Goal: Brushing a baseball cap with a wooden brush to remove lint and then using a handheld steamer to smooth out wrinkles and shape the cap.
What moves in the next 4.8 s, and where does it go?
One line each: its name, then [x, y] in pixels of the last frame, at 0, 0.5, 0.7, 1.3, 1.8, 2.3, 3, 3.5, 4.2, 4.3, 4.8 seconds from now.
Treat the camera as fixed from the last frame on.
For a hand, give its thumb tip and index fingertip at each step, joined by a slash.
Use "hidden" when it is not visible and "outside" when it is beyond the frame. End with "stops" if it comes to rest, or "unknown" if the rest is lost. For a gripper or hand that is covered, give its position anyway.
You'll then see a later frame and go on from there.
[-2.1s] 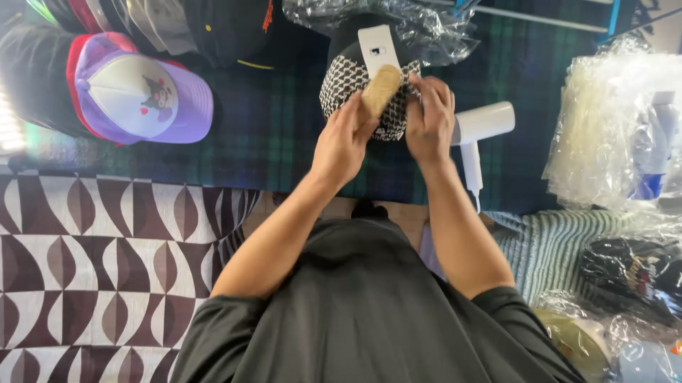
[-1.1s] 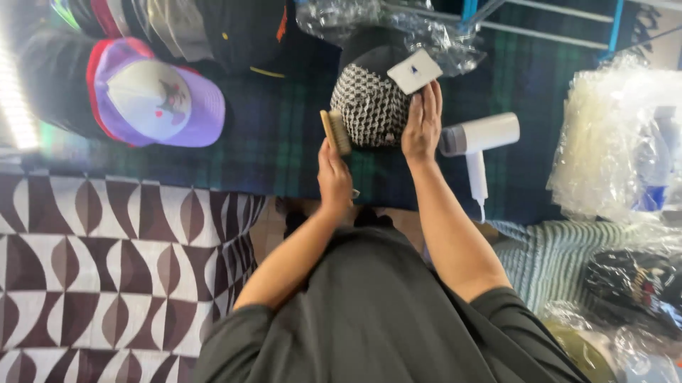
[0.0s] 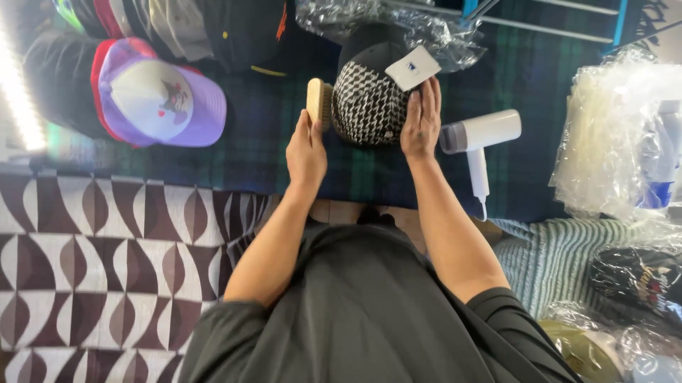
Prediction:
wooden brush: [317, 117] [344, 143] [318, 150] [347, 119] [318, 107] [323, 134] [350, 54] [318, 114] [385, 137] [401, 142] [376, 178]
left hand: [318, 123]/[305, 109] [347, 157]/[330, 134] [321, 159]/[311, 147] [348, 137]/[338, 114] [317, 106]/[315, 100] [324, 141]/[318, 126] [343, 58]/[341, 42] [318, 126]/[310, 108] [373, 175]/[386, 151] [353, 144]/[361, 126] [368, 71]/[376, 57]
right hand: [417, 100]/[427, 78] [416, 100]/[416, 85] [422, 98]/[420, 87] [418, 100]/[424, 83] [423, 99]/[425, 83] [415, 101]/[419, 83] [418, 100]/[425, 79] [421, 104]/[418, 85] [378, 158]/[379, 144] [394, 152]/[389, 144] [385, 193]/[382, 168]

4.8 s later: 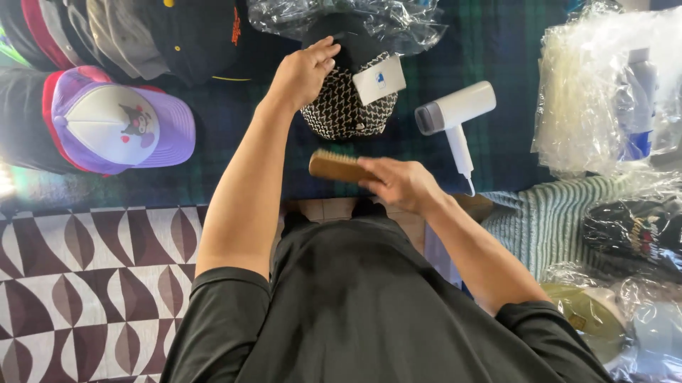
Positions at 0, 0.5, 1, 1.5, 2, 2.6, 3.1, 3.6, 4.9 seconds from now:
wooden brush: [354, 170] [337, 169] [387, 125] [423, 136] [376, 116] [410, 126] [411, 131] [410, 95] [416, 63]
left hand: [329, 62]/[336, 46] [329, 62]/[336, 41] [329, 60]/[336, 41] [327, 62]/[336, 46] [327, 63]/[335, 48] [322, 72]/[331, 56] [321, 70]/[332, 54] [322, 69]/[329, 51] [331, 76]/[296, 52]
right hand: [365, 185]/[358, 159] [342, 182]/[340, 163] [392, 142]/[399, 122] [426, 149]/[427, 140] [390, 132]/[389, 113] [416, 140]/[406, 134] [416, 142]/[408, 139] [421, 104]/[412, 121] [419, 81]/[419, 73]

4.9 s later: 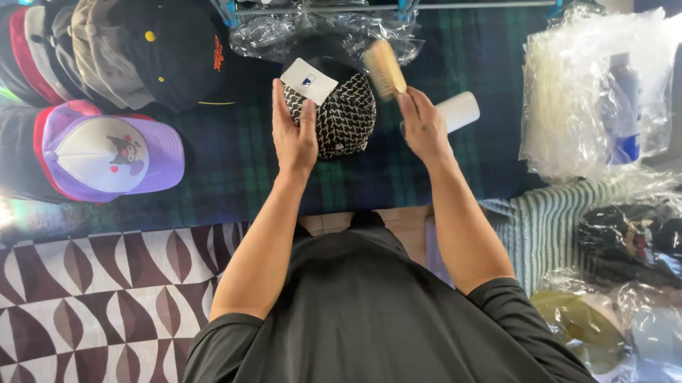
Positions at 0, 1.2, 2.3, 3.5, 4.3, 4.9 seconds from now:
wooden brush: [393, 83] [311, 122] [274, 73] [282, 153] [291, 172] [336, 172]
left hand: [309, 101]/[275, 80] [329, 142]/[310, 118] [267, 77]/[269, 62] [290, 162]/[273, 151] [304, 183]/[286, 172] [327, 110]/[323, 85]
right hand: [397, 101]/[398, 92] [330, 149]/[329, 126] [335, 137]/[339, 111] [359, 133]/[362, 100] [335, 207]/[339, 187] [347, 181]/[352, 174]

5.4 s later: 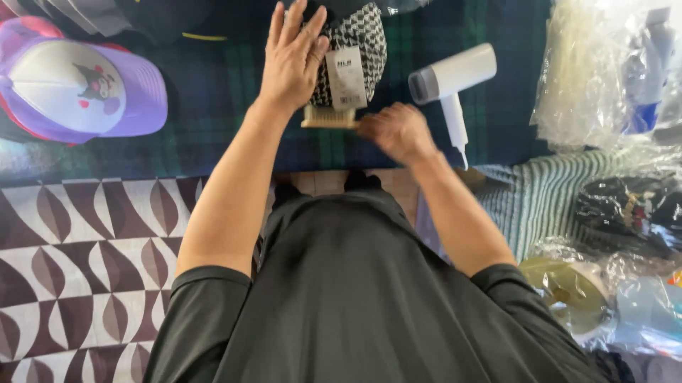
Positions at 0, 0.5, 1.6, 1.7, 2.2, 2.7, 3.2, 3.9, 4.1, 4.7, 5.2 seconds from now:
wooden brush: [346, 122] [365, 116] [387, 70] [403, 48] [404, 87] [387, 111] [415, 53] [402, 65] [418, 71] [366, 77] [417, 37]
black and white patterned cap with tag: [339, 45] [341, 46] [332, 37] [335, 39] [334, 40] [334, 41] [335, 38] [333, 39] [332, 31] [339, 36] [337, 35]
left hand: [323, 42]/[321, 11] [320, 40]/[323, 10] [320, 41]/outside [319, 41]/outside [321, 47]/[287, 3] [320, 46]/[286, 3] [317, 46]/[288, 4] [317, 46]/[286, 1] [338, 100]/[363, 57] [304, 29]/[301, 13] [303, 23]/[291, 1]
right hand: [363, 127]/[362, 124] [377, 119]/[388, 115] [396, 90]/[387, 99] [412, 58]/[394, 80] [412, 100]/[388, 111] [389, 127]/[374, 139] [420, 61]/[408, 85] [406, 69]/[394, 96] [422, 86]/[405, 99] [370, 100]/[375, 106] [421, 50]/[415, 70]

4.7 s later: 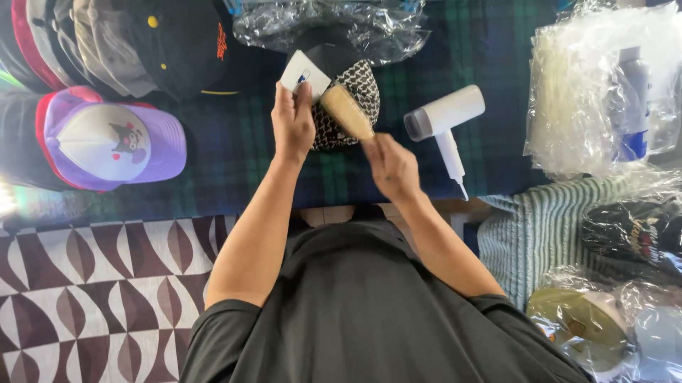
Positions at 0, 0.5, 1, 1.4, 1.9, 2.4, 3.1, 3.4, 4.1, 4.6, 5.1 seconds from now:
wooden brush: [358, 124] [404, 87] [390, 107] [390, 73] [391, 80] [369, 106] [304, 146] [250, 162] [247, 151] stops
black and white patterned cap with tag: [334, 90] [333, 90] [331, 91] [330, 86] [326, 87] [324, 80] [311, 91] stops
left hand: [303, 87]/[300, 74] [303, 81]/[292, 64] [302, 91]/[294, 79] [293, 88]/[278, 79] [299, 90]/[290, 84] [292, 106]/[287, 96] [320, 152]/[306, 137] [255, 161]/[245, 158] [279, 114]/[264, 105] [338, 159]/[341, 160] [333, 167]/[339, 162]
right hand: [365, 142]/[370, 147] [408, 97]/[406, 112] [402, 117]/[384, 134] [379, 87]/[374, 94] [383, 97]/[378, 109] [378, 134]/[384, 133] [364, 144]/[366, 148] [388, 139]/[388, 148] [358, 118]/[360, 120] [427, 122]/[432, 120] [433, 151]/[446, 135]

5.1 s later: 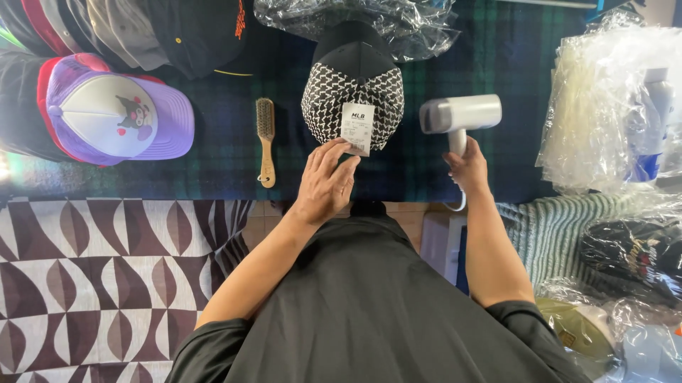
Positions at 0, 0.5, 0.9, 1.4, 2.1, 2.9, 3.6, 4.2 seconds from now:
white handheld steamer: [460, 115] [374, 132] [261, 109] [278, 104] [305, 76] [311, 62] [289, 58] [262, 98]
black and white patterned cap with tag: [354, 88] [354, 88] [354, 88] [352, 94] [355, 94] [343, 99] [333, 93] [312, 86]
left hand: [351, 165]/[358, 161] [397, 179]/[391, 153] [303, 140]/[302, 124] [312, 135]/[290, 109] [315, 122]/[287, 110] [292, 110]/[284, 110] [280, 105]/[282, 111] [267, 131]/[266, 122]
right hand: [446, 154]/[460, 139] [368, 206]/[382, 174] [408, 114]/[418, 97] [399, 101]/[404, 87] [363, 132]/[371, 95] [367, 98]/[363, 67] [369, 101]/[366, 68] [369, 100]/[367, 71]

